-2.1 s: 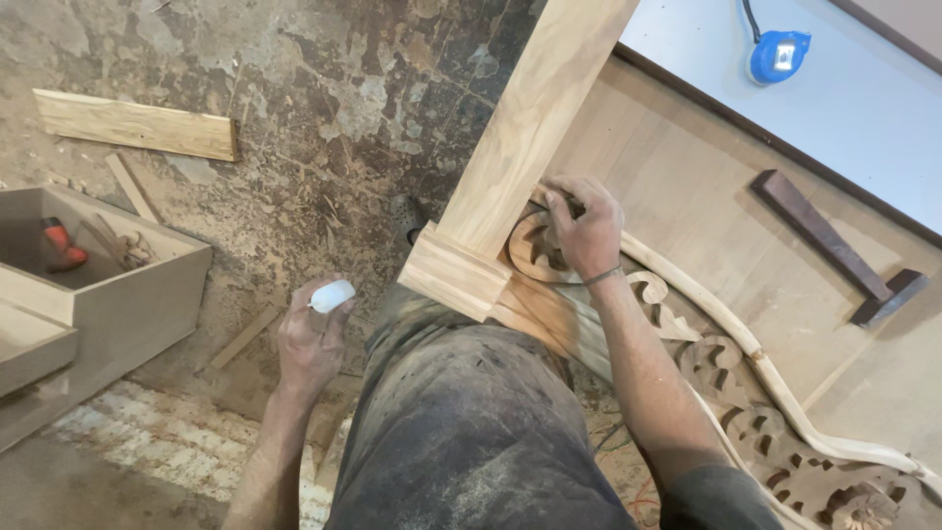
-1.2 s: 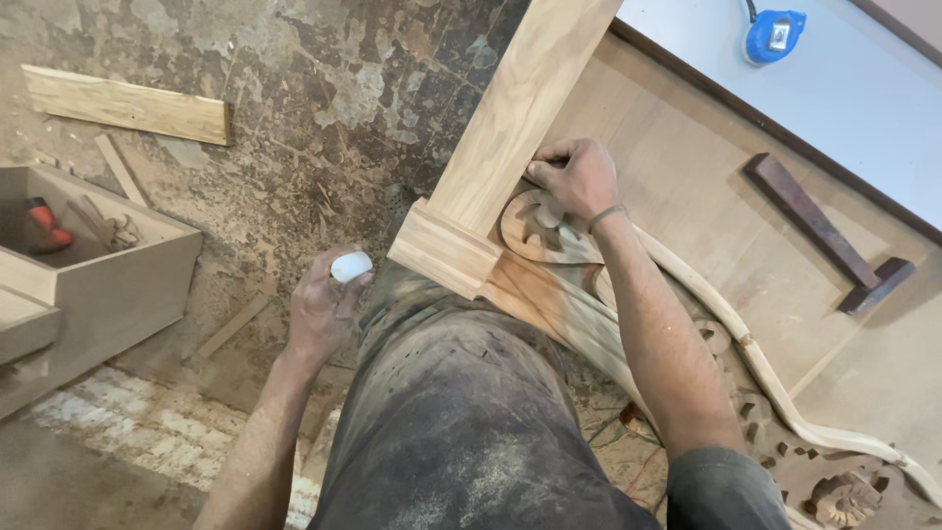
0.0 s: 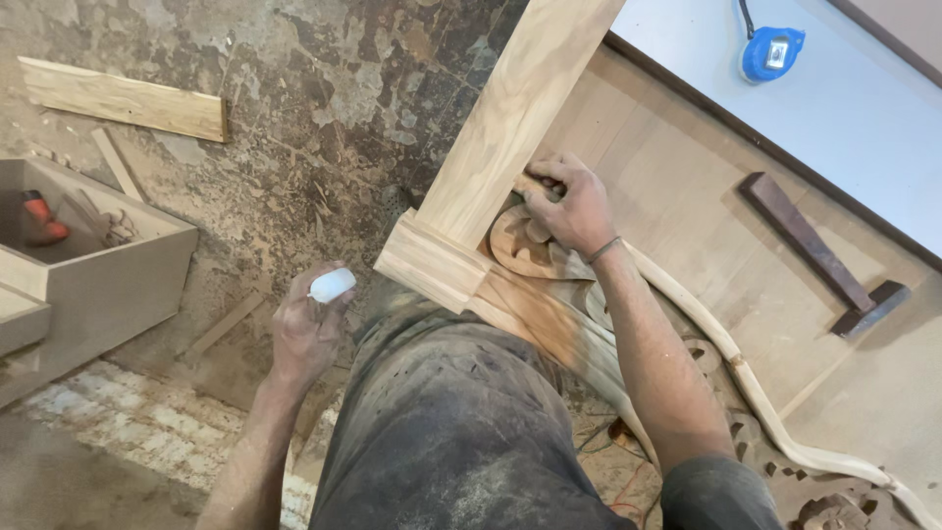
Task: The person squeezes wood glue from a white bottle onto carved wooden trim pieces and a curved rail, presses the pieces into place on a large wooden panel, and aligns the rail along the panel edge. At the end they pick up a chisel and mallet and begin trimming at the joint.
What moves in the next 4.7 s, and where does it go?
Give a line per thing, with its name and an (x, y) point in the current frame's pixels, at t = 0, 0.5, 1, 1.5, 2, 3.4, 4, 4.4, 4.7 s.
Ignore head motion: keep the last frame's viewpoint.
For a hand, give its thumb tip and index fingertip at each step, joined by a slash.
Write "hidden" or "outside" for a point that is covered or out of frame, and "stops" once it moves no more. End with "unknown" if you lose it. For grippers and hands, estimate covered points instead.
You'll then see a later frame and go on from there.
small white glue bottle: (333, 286) (339, 303) (347, 295) (362, 291) (339, 281) (372, 287) (402, 295) (488, 296) (557, 252)
left hand: (351, 292)/(335, 268) (357, 307)/(340, 284) (367, 303)/(351, 277) (379, 301)/(363, 267) (361, 288)/(340, 256) (387, 293)/(374, 264) (430, 312)/(406, 264) (491, 310)/(480, 260) (496, 280)/(486, 236)
right hand: (534, 193)/(536, 170) (518, 199)/(528, 177) (534, 206)/(536, 176) (515, 212)/(523, 193) (528, 215)/(534, 179) (493, 244)/(511, 192) (587, 245)/(605, 223) (500, 315)/(507, 274) (554, 268)/(566, 248)

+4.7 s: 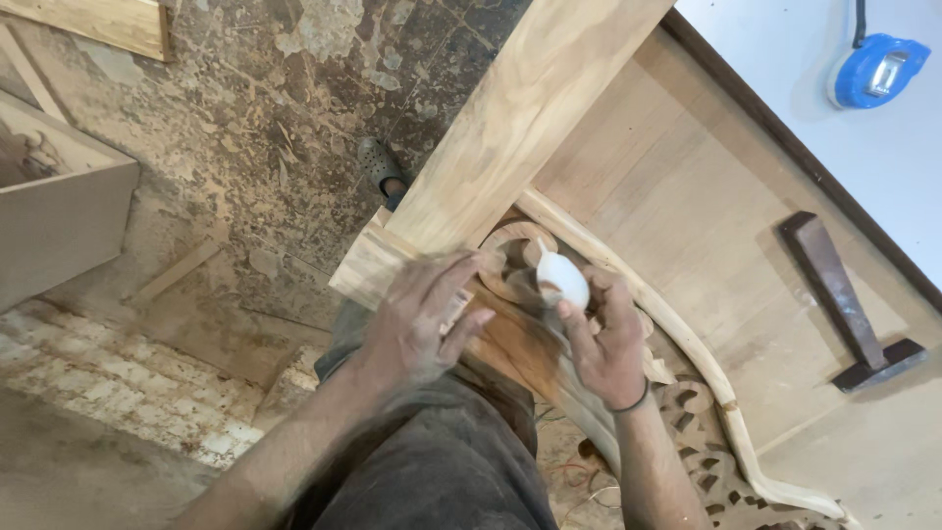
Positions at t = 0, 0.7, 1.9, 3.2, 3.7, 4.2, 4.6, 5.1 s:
small white glue bottle: (561, 280) (567, 248) (567, 244) (567, 245) (568, 245) (632, 228) (665, 174) (684, 188)
left hand: (486, 310)/(479, 256) (452, 274)/(444, 249) (450, 273)/(444, 250) (447, 273)/(444, 252) (446, 275)/(442, 252) (446, 275)/(442, 252) (447, 272)/(444, 248) (459, 271)/(457, 243)
right hand: (555, 300)/(571, 275) (567, 261)/(592, 244) (565, 257)/(589, 244) (566, 260)/(587, 246) (563, 257)/(586, 246) (621, 251)/(641, 225) (652, 191)/(694, 171) (645, 236)/(699, 231)

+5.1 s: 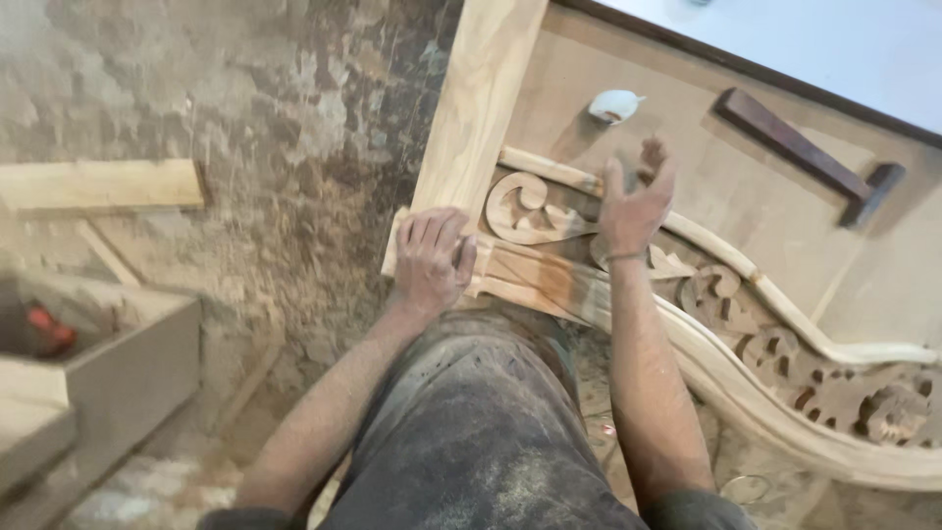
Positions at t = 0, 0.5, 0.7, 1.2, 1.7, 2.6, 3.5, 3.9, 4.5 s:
left hand: (474, 239)/(465, 216) (519, 284)/(529, 258) (613, 322)/(630, 301) (788, 372)/(803, 347) outside outside outside outside outside
right hand: (609, 160)/(649, 139) (642, 377)/(641, 375) (694, 386)/(689, 384) (846, 455)/(858, 455) outside outside outside outside outside

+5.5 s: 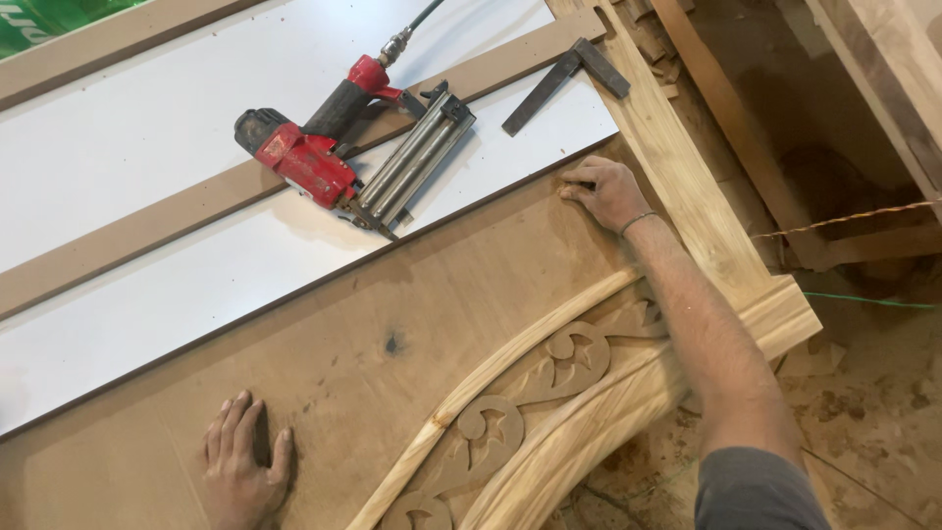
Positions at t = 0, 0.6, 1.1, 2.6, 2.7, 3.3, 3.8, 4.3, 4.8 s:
black metal try square: (561, 72) (561, 72) (564, 79) outside outside outside outside outside outside
left hand: (286, 432)/(256, 404) (467, 258)/(446, 223) (571, 105)/(536, 102) outside outside outside outside outside outside
right hand: (562, 195)/(564, 177) (549, 184)/(554, 178) (551, 164)/(554, 154) outside outside outside outside outside outside

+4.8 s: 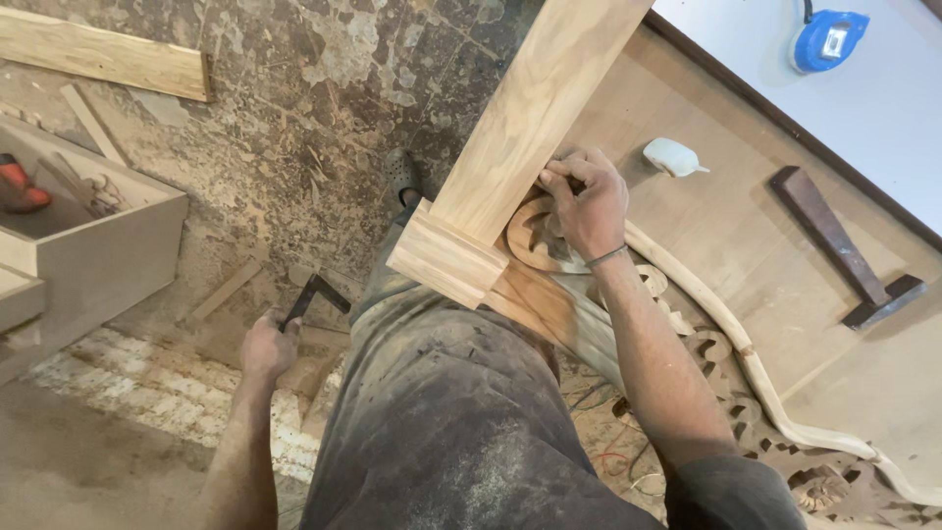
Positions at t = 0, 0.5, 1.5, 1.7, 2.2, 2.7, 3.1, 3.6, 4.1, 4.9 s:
black metal try square: (309, 293) (302, 284) (316, 287) (314, 292) (319, 299) (320, 292) (317, 292) (317, 300) (328, 305) (318, 299)
left hand: (299, 318)/(287, 321) (292, 310)/(280, 313) (304, 313)/(293, 316) (304, 317)/(293, 319) (309, 324)/(299, 326) (308, 320)/(297, 323) (303, 319)/(294, 323) (302, 329)/(292, 328) (310, 335)/(301, 340) (301, 331)/(289, 339)
right hand: (549, 176)/(550, 166) (535, 194)/(543, 166) (539, 174)/(548, 166) (535, 184)/(547, 165) (544, 171)/(551, 160) (553, 160)/(557, 160) (561, 179)/(561, 170) (535, 201)/(545, 164) (533, 202)/(543, 179) (545, 196)/(558, 167)

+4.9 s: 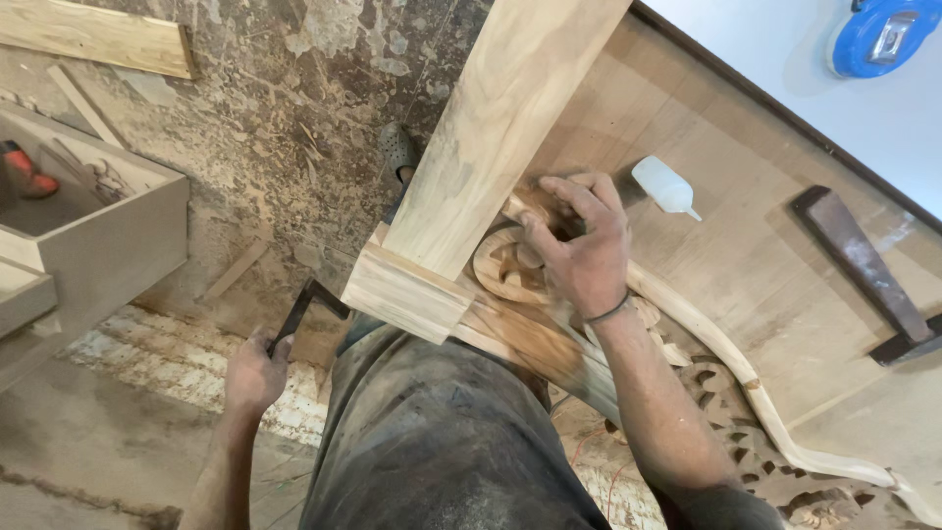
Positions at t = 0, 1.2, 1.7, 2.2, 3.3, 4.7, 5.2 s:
left hand: (289, 337)/(278, 344) (294, 328)/(286, 331) (298, 320)/(289, 321) (295, 332)/(289, 329) (302, 327)/(296, 327) (286, 329)/(277, 330) (294, 337)/(284, 340)
right hand: (523, 219)/(538, 185) (515, 219)/(522, 190) (516, 211)/(522, 183) (541, 200)/(537, 178) (516, 152)/(522, 159) (508, 224)/(512, 197) (547, 202)/(530, 176)

